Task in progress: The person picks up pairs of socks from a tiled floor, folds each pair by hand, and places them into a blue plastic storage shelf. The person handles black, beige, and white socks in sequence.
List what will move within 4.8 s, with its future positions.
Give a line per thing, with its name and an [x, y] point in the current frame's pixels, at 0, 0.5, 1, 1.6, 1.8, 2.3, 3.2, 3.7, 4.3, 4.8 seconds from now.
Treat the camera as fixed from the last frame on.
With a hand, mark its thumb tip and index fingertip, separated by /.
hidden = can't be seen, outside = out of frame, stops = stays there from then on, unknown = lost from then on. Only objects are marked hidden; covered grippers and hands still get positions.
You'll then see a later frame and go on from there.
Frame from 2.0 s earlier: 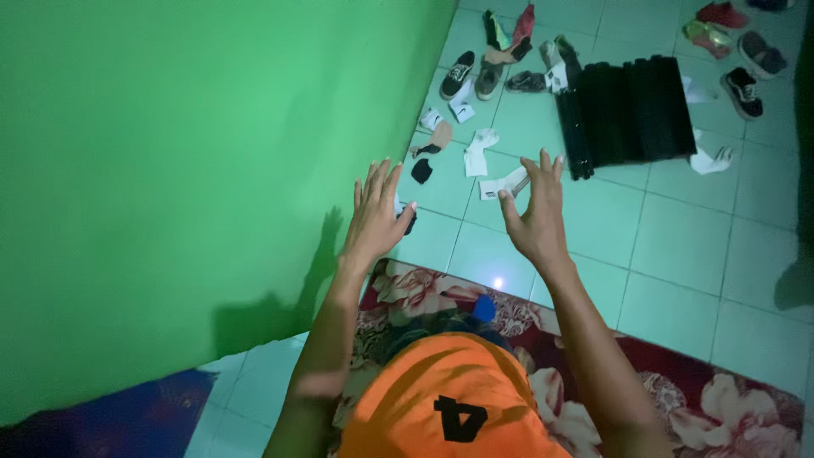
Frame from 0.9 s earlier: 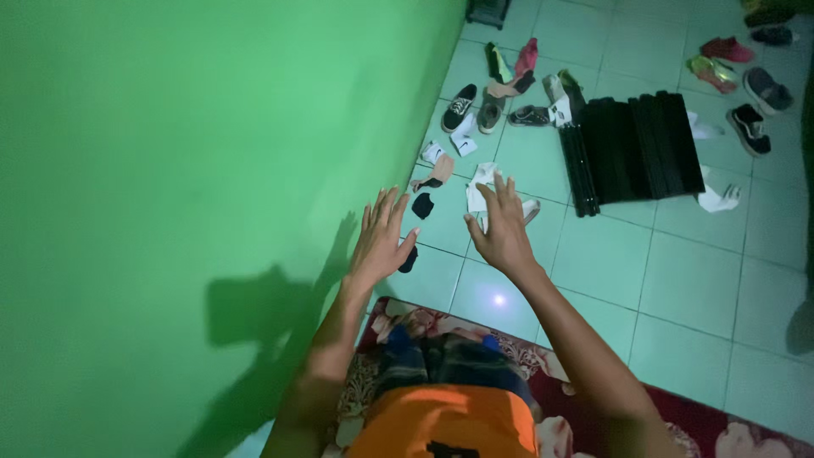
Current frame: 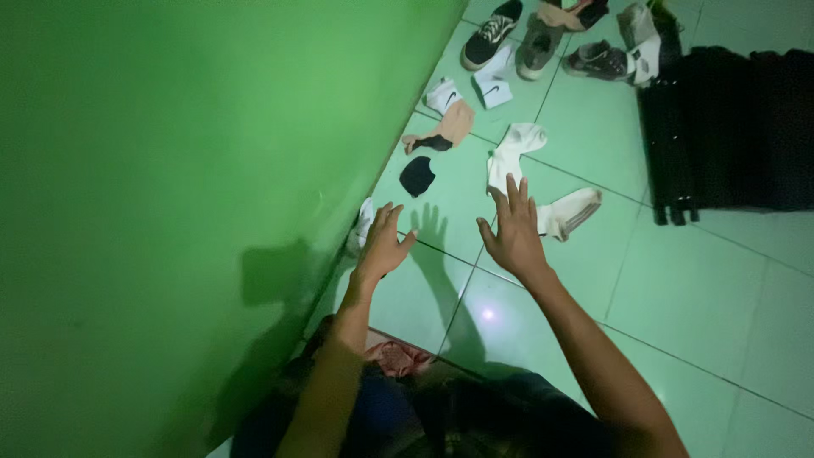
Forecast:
black ankle sock: [382, 262] [381, 246] [400, 205] [447, 194] [453, 200] [439, 199] [411, 229] [414, 232] [408, 207] [468, 239]
black ankle sock: [417, 176] [417, 176] [417, 176] [417, 176] [417, 176] [417, 176] [417, 176] [416, 160] [463, 154] hidden
left hand: [413, 233]/[399, 207] [409, 263]/[396, 243] [405, 212]/[395, 198] [445, 208]/[434, 184] [434, 213]/[431, 199] [400, 201]/[406, 206] [399, 244]/[391, 238] [397, 245]/[390, 241] [397, 205]/[401, 200] [420, 232]/[466, 207]
right hand: [480, 222]/[492, 188] [469, 196]/[485, 159] [463, 201]/[478, 166] [457, 185]/[454, 182] [476, 174]/[467, 182] [480, 176]/[468, 179] [420, 198]/[418, 185] [429, 204]/[430, 194] [488, 175]/[488, 168] [529, 222]/[498, 229]

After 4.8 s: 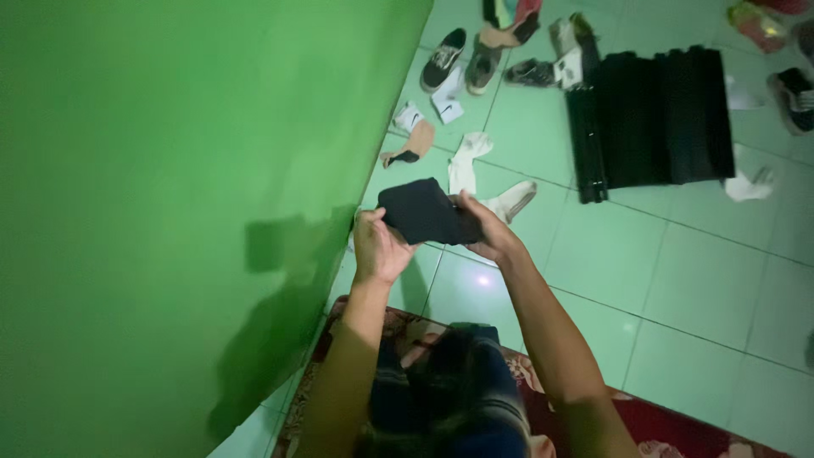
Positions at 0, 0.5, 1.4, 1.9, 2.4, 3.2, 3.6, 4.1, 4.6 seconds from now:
black ankle sock: [415, 210] [466, 270] [559, 425] outside outside outside outside outside outside
black ankle sock: [458, 225] outside outside hidden hidden hidden hidden outside hidden
left hand: [379, 208]/[410, 187] [405, 282]/[397, 230] [600, 419]/[570, 386] outside outside outside outside outside outside
right hand: [463, 194]/[444, 201] [545, 302]/[540, 298] outside outside outside outside outside outside outside

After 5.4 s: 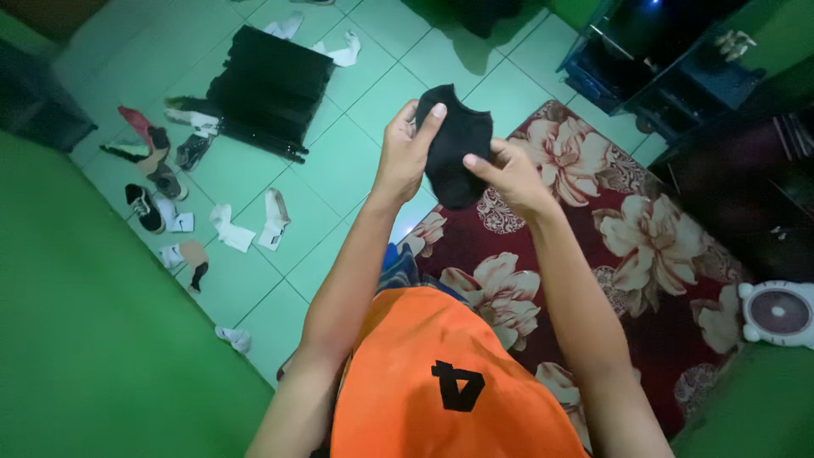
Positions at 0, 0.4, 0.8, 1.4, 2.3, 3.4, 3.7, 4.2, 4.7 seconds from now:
black ankle sock: [454, 145] [453, 118] [440, 88] [458, 48] [500, 26] [508, 12] [500, 16] [493, 25] [493, 29]
black ankle sock: [457, 149] [455, 122] [441, 91] [460, 50] [502, 28] [509, 15] [502, 19] [494, 28] [494, 32]
left hand: [439, 107]/[444, 108] [438, 57]/[449, 64] [408, 62]/[420, 24] [437, 36]/[457, 4] [475, 12]/[489, 2] [472, 50]/[514, 23] [482, 19]/outside [478, 22]/[478, 16] [477, 24]/[466, 12]
right hand: [470, 158]/[461, 147] [473, 129]/[465, 106] [462, 84]/[457, 64] [476, 37]/[473, 11] [529, 26]/outside outside outside outside [511, 22]/[506, 8]

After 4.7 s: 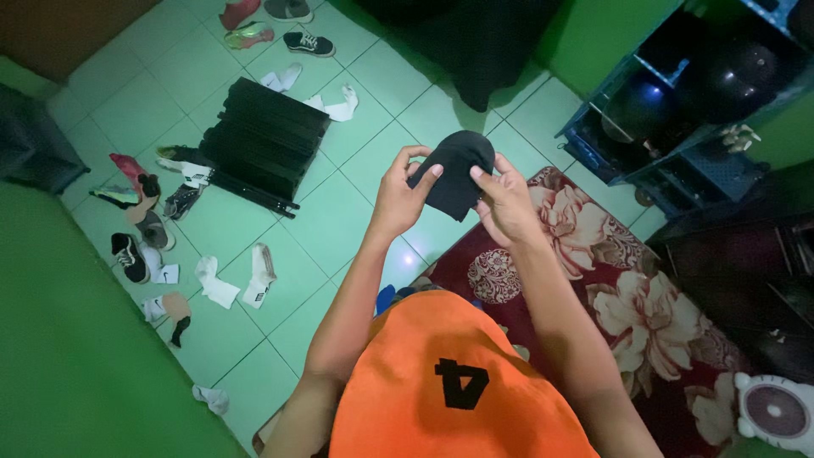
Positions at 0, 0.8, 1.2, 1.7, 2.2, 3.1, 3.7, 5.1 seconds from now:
black ankle sock: [457, 172] [455, 185] [460, 188] [459, 188] [465, 181] [509, 176] [540, 183] [626, 145]
black ankle sock: [458, 174] [457, 187] [461, 190] [461, 190] [466, 184] [510, 178] [541, 186] [626, 148]
left hand: [440, 168]/[431, 152] [440, 185]/[451, 154] [448, 187]/[450, 174] [457, 167]/[454, 155] [460, 166]/[447, 167] [513, 204]/[499, 176] [521, 185]/[520, 181] [612, 162]/[600, 137]
right hand: [474, 170]/[471, 150] [488, 165]/[457, 163] [493, 166]/[457, 164] [487, 168]/[458, 166] [483, 172]/[470, 160] [549, 168]/[527, 158] [585, 181]/[559, 166] [666, 130]/[646, 122]

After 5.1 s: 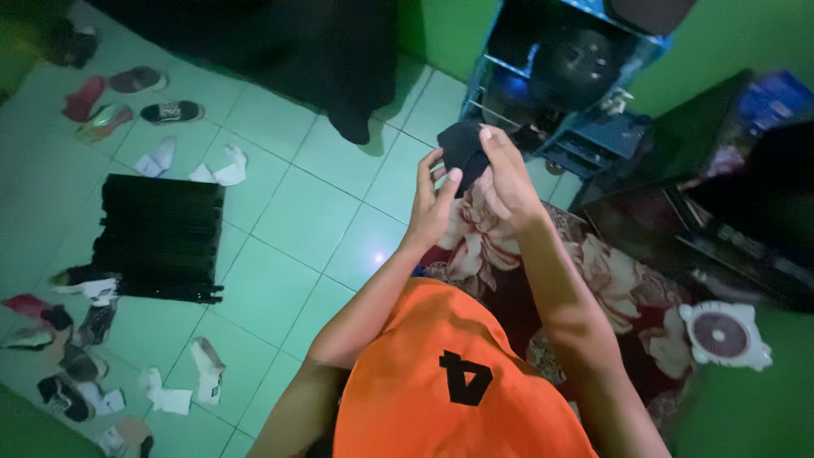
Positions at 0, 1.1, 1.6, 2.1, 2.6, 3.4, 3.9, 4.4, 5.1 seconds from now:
black ankle sock: [462, 155] [466, 135] [434, 160] [427, 188] [419, 192] [419, 163] [409, 192] [458, 179] [492, 123]
black ankle sock: [463, 158] [475, 135] [440, 162] [431, 191] [423, 195] [424, 166] [413, 196] [462, 181] [496, 124]
left hand: [457, 175]/[441, 149] [435, 148]/[443, 132] [390, 145]/[375, 135] [419, 216]/[404, 165] [408, 193]/[406, 179] [364, 201]/[395, 181] [342, 215]/[397, 166] [436, 182]/[447, 158] [494, 136]/[482, 123]
right hand: [485, 134]/[469, 129] [545, 84]/[503, 88] [466, 140]/[458, 143] [439, 150]/[429, 152] [431, 168]/[421, 155] [431, 177]/[424, 158] [444, 178]/[445, 144] [463, 170]/[459, 160] [509, 106]/[502, 97]

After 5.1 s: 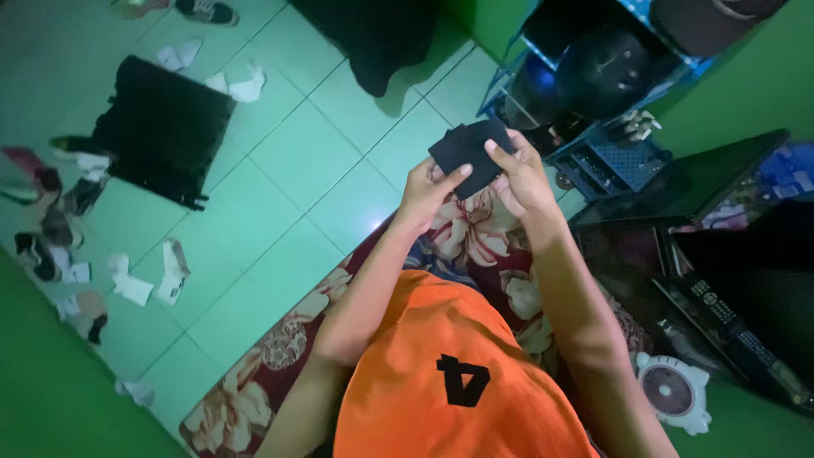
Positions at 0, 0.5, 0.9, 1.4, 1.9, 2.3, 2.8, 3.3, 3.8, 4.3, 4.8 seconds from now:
black ankle sock: [471, 155] [504, 94] [533, 34] [545, 2] [543, 4] outside stops
black ankle sock: [472, 158] [505, 94] [534, 34] [546, 1] [544, 2] outside stops
left hand: [465, 169]/[463, 152] [491, 102]/[493, 100] [516, 35]/[511, 43] [531, 20]/[533, 16] [533, 13]/[531, 6] [535, 18]/outside [538, 12]/outside [538, 20]/outside outside outside outside
right hand: [490, 145]/[490, 133] [518, 78]/[517, 73] [544, 21]/[555, 6] outside outside outside [542, 3]/outside [542, 14]/outside [543, 16]/outside [537, 21]/outside [537, 10]/outside

